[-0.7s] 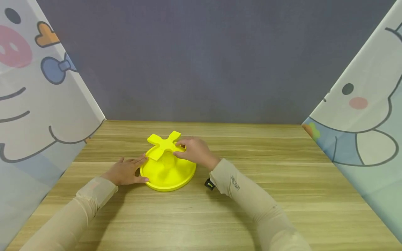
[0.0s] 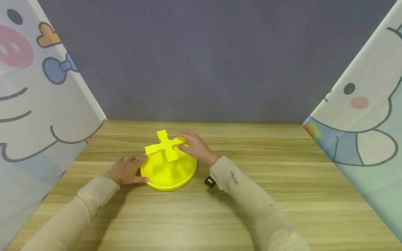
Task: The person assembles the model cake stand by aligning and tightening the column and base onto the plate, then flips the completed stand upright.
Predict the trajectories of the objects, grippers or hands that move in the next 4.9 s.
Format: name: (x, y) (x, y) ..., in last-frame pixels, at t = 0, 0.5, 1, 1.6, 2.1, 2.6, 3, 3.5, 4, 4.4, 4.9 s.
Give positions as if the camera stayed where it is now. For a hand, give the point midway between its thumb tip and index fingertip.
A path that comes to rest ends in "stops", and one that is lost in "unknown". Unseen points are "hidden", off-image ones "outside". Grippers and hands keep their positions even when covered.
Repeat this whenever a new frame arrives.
right hand: (174, 141) (176, 146) (175, 148) (175, 146) (170, 154) (170, 140) (170, 148) (172, 142) (170, 151) (169, 144) (169, 145)

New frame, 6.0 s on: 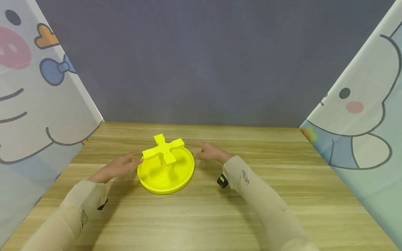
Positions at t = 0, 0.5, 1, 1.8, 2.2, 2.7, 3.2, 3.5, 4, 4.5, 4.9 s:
yellow cross-shaped stand base with column: (164, 148) (164, 148) (164, 148) (164, 148) (164, 147) (165, 146) (166, 140) (170, 138) (175, 144) (183, 140) (184, 126)
round yellow cake stand plate: (166, 171) (166, 171) (166, 171) (166, 169) (166, 170) (167, 170) (169, 165) (174, 163) (180, 166) (184, 165) (183, 156)
left hand: (136, 158) (136, 161) (139, 165) (138, 168) (141, 170) (138, 167) (141, 161) (145, 159) (151, 164) (154, 159) (152, 148)
right hand: (192, 150) (192, 161) (187, 166) (186, 163) (187, 162) (188, 162) (192, 155) (199, 152) (204, 155) (209, 155) (213, 147)

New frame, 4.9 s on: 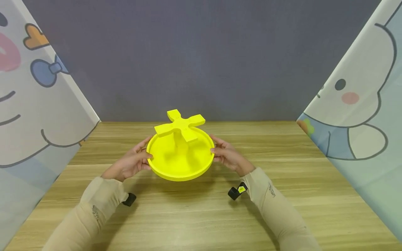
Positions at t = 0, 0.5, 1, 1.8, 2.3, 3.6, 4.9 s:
yellow cross-shaped stand base with column: (180, 124) (177, 118) (171, 113) (185, 107) (177, 109) hidden (182, 169)
round yellow cake stand plate: (180, 153) (179, 150) (173, 148) (181, 131) (178, 135) (179, 146) (180, 145)
left hand: (149, 147) (146, 145) (145, 142) (147, 136) (146, 132) (148, 136) (148, 140)

